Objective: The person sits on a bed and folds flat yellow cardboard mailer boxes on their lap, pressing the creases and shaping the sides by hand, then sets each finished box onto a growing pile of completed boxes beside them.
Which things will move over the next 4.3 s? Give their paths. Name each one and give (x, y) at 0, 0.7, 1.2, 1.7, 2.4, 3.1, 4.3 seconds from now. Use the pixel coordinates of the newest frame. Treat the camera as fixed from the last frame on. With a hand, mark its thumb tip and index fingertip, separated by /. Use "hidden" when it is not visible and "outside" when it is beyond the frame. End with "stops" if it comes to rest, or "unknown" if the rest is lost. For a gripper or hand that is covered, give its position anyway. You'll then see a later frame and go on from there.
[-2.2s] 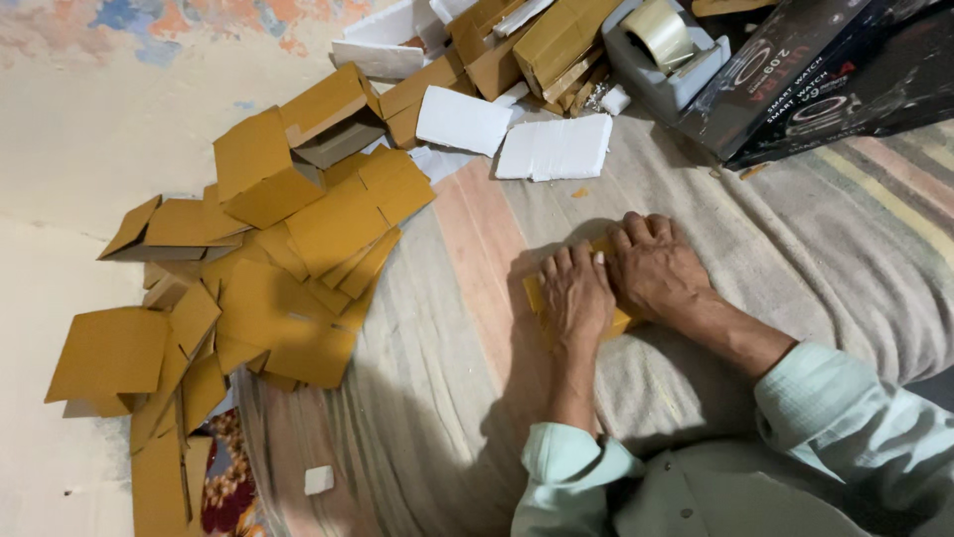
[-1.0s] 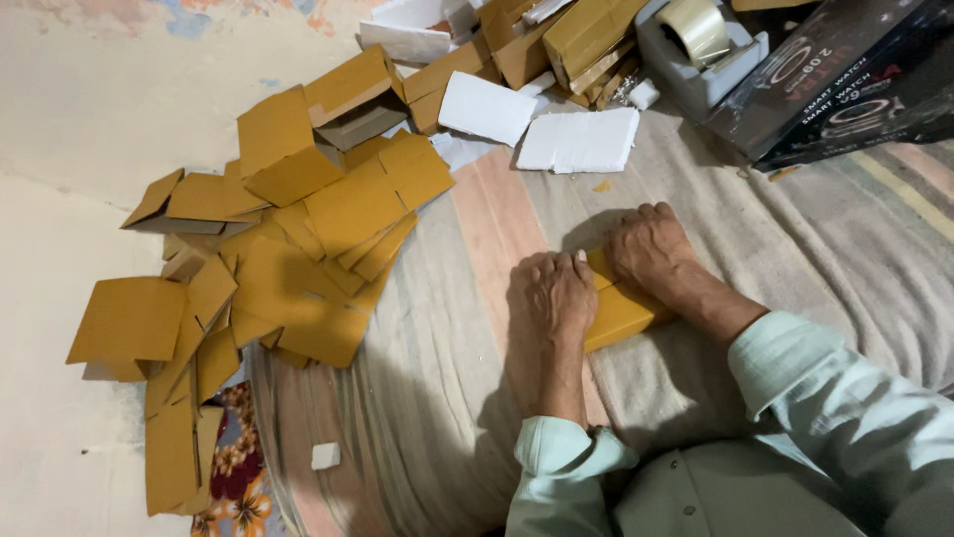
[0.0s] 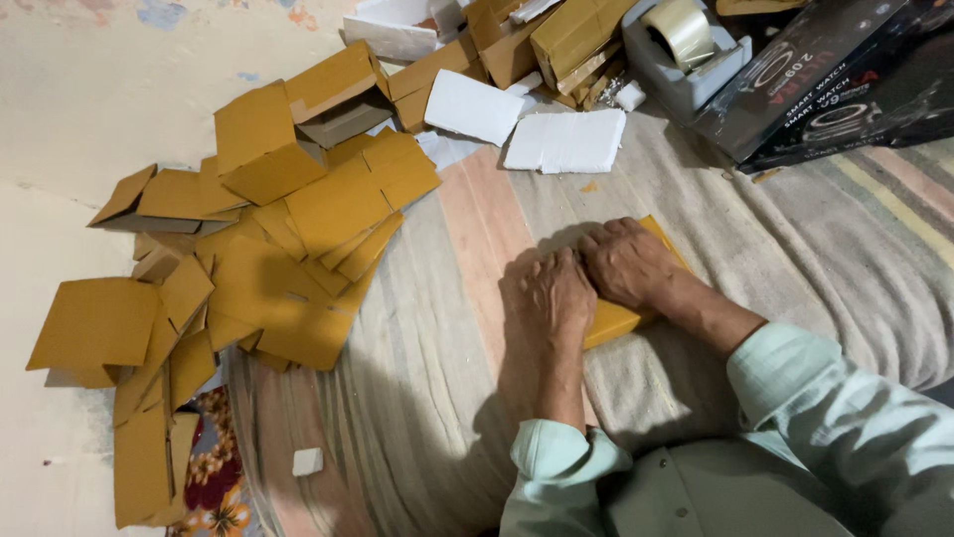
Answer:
left hand: (574, 261)/(571, 261) (567, 248)/(560, 261) (572, 258)/(564, 258) (578, 260)/(573, 253) (547, 247)/(552, 238) (614, 300)/(574, 250) (586, 343)/(544, 281)
right hand: (579, 265)/(576, 247) (619, 241)/(619, 228) (599, 253)/(602, 227) (570, 269)/(578, 248) (542, 280)/(538, 261) (585, 330)/(573, 249) (641, 324)/(637, 231)

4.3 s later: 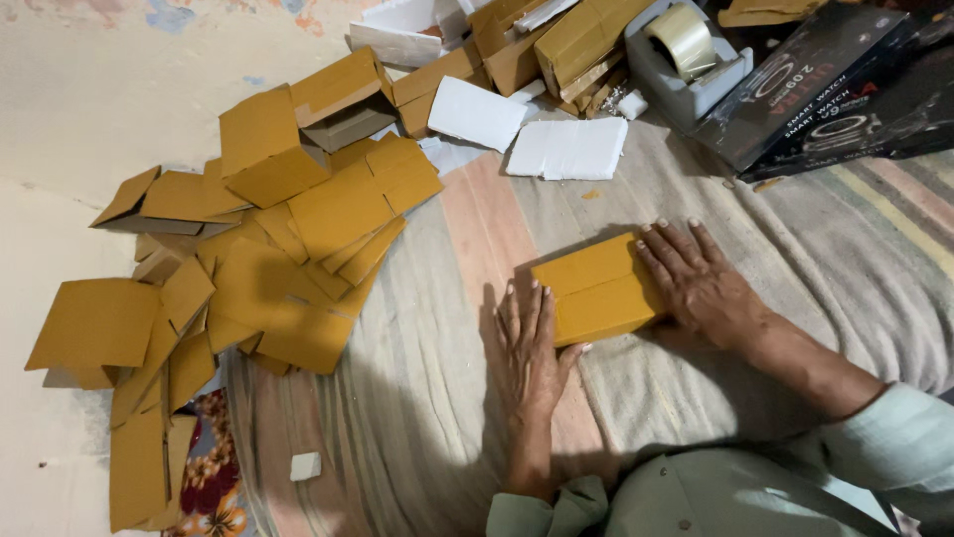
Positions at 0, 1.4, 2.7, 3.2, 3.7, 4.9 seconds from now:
left hand: (587, 350)/(546, 287) (588, 295)/(570, 264) (551, 279)/(531, 256) (565, 238)/(561, 251) (572, 247)/(566, 256) (542, 247)/(535, 233)
right hand: (642, 332)/(639, 239) (600, 330)/(587, 269) (613, 248)/(620, 210) (580, 249)/(602, 251) (583, 256)/(603, 251) (529, 294)/(509, 268)

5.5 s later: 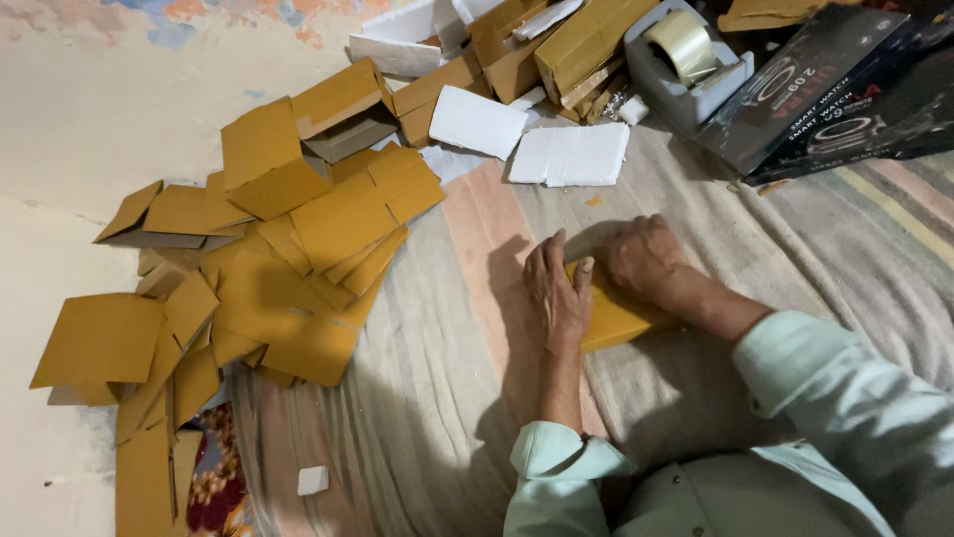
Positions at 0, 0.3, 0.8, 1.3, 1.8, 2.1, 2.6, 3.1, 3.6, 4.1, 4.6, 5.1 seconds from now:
left hand: (593, 252)/(561, 226) (556, 250)/(545, 233) (614, 242)/(584, 248) (569, 239)/(556, 256) (569, 244)/(560, 268) (556, 247)/(553, 263) (565, 249)/(558, 269) (546, 250)/(548, 272) (616, 238)/(611, 246) (574, 248)/(570, 264) (606, 242)/(600, 248) (630, 243)/(622, 253)
right hand: (602, 265)/(608, 253) (530, 294)/(510, 266) (615, 256)/(629, 248) (562, 268)/(569, 256) (630, 213)/(637, 215) (576, 265)/(584, 251) (631, 252)/(634, 246) (581, 262)/(588, 250) (634, 235)/(650, 229) (632, 225)/(651, 225) (638, 229)/(651, 222) (631, 236)/(654, 223)

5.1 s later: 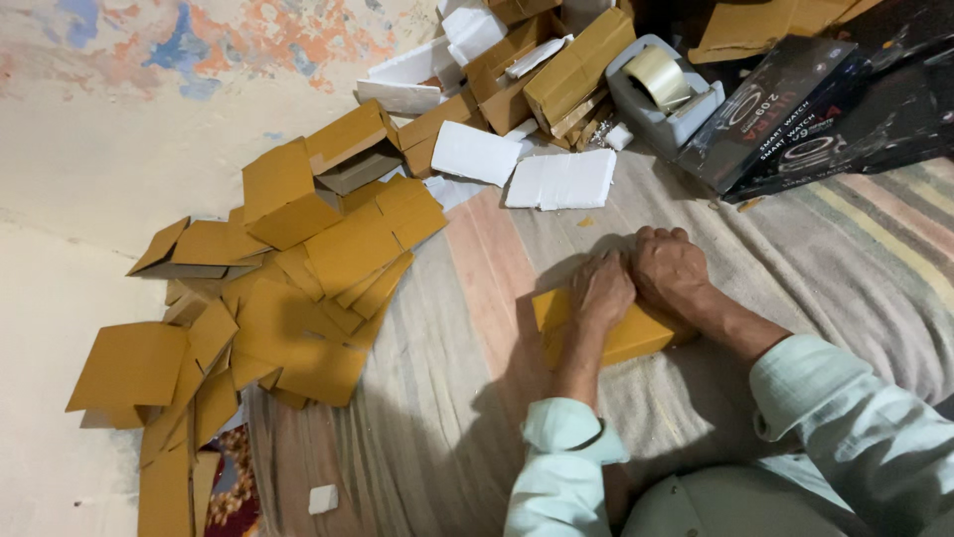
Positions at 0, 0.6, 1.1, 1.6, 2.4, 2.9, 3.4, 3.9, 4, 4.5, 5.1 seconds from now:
yellow cardboard box: (619, 315) (620, 316) (611, 319) (606, 321) (609, 317) (604, 319) (605, 312) (611, 317) (615, 319) (609, 324) (484, 377)
left hand: (623, 260)/(618, 270) (592, 264)/(591, 280) (568, 271)/(564, 281) (565, 272)/(560, 270) (607, 379)/(554, 306) (596, 381)/(558, 311) (616, 372)/(578, 305) (568, 300)/(548, 277) (562, 297)/(535, 275) (556, 324)/(531, 297) (536, 344)/(541, 327)
right hand: (620, 253)/(642, 241) (631, 248)/(639, 239) (626, 254)/(632, 240) (580, 284)/(591, 267) (656, 357)/(633, 264) (650, 360)/(621, 272) (624, 370)/(602, 289) (606, 286)/(611, 241) (608, 269)/(609, 239) (641, 307)/(669, 243) (523, 363)/(527, 303)

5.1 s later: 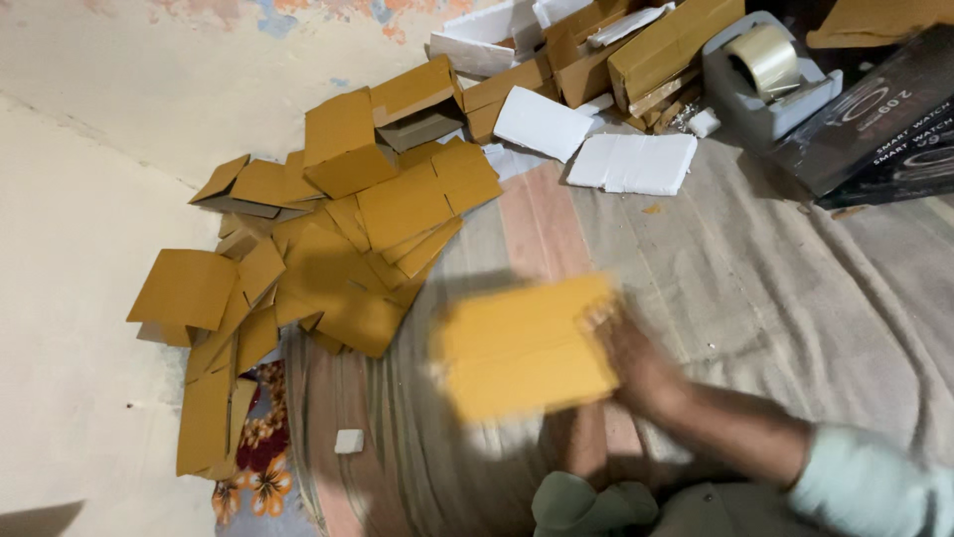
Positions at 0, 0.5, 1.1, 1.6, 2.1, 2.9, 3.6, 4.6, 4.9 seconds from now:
stack of flat yellow box blanks: (425, 201) (425, 201) (420, 194) (456, 217) (570, 194) (508, 94) (620, 167) stops
yellow cardboard mailer box: hidden hidden hidden hidden hidden hidden (650, 210) (651, 265) (652, 264)
left hand: (585, 324)/(591, 308) (490, 254)/(495, 247) (437, 215)/(446, 217) (460, 244)/(467, 242) (544, 254)/(551, 240) (462, 206)/(473, 192) (566, 247)/(560, 247) (519, 307)/(533, 279) (535, 317)/(559, 302)
right hand: (574, 340)/(584, 283) (664, 338)/(652, 308) (683, 382)/(679, 349) (672, 362)/(671, 335) (657, 352)/(657, 335) (653, 344)/(652, 325) (665, 327)/(663, 301) (764, 254)/(762, 223) (742, 232)/(743, 198)

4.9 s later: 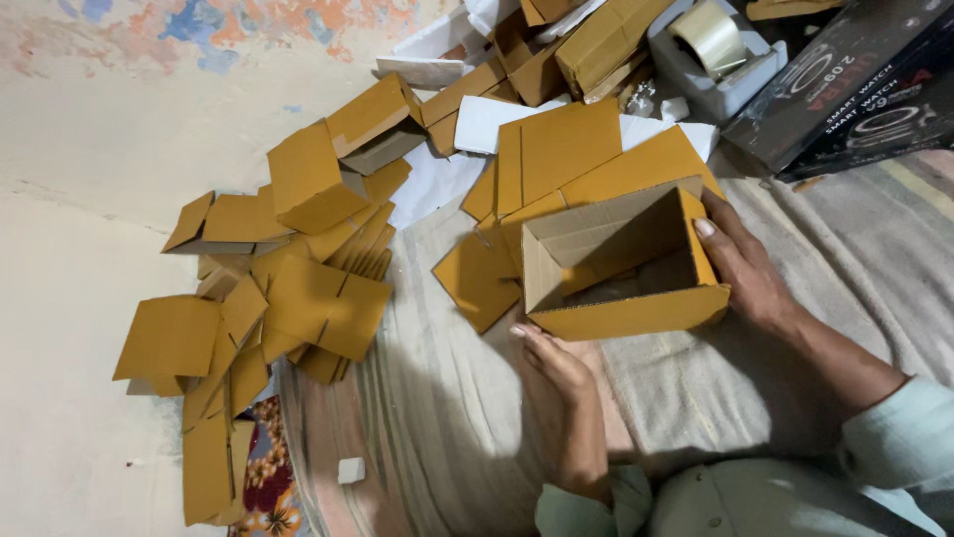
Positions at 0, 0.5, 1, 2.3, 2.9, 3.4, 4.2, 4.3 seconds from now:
yellow cardboard mailer box: (622, 261) (633, 262) (645, 280) (655, 278) (655, 283) stops
left hand: (515, 326)/(538, 306) (570, 265)/(532, 225) (519, 271)/(550, 251) (573, 285)/(558, 252) (594, 260)/(581, 255) (595, 249)/(589, 260) (593, 246)/(588, 260) (610, 248)/(598, 253)
right hand: (701, 223)/(701, 186) (683, 226)/(676, 186) (689, 209)/(666, 207) (606, 297)/(597, 242) (650, 252)/(649, 195) (652, 236)/(663, 225) (641, 230)/(664, 227) (649, 229)/(672, 225)

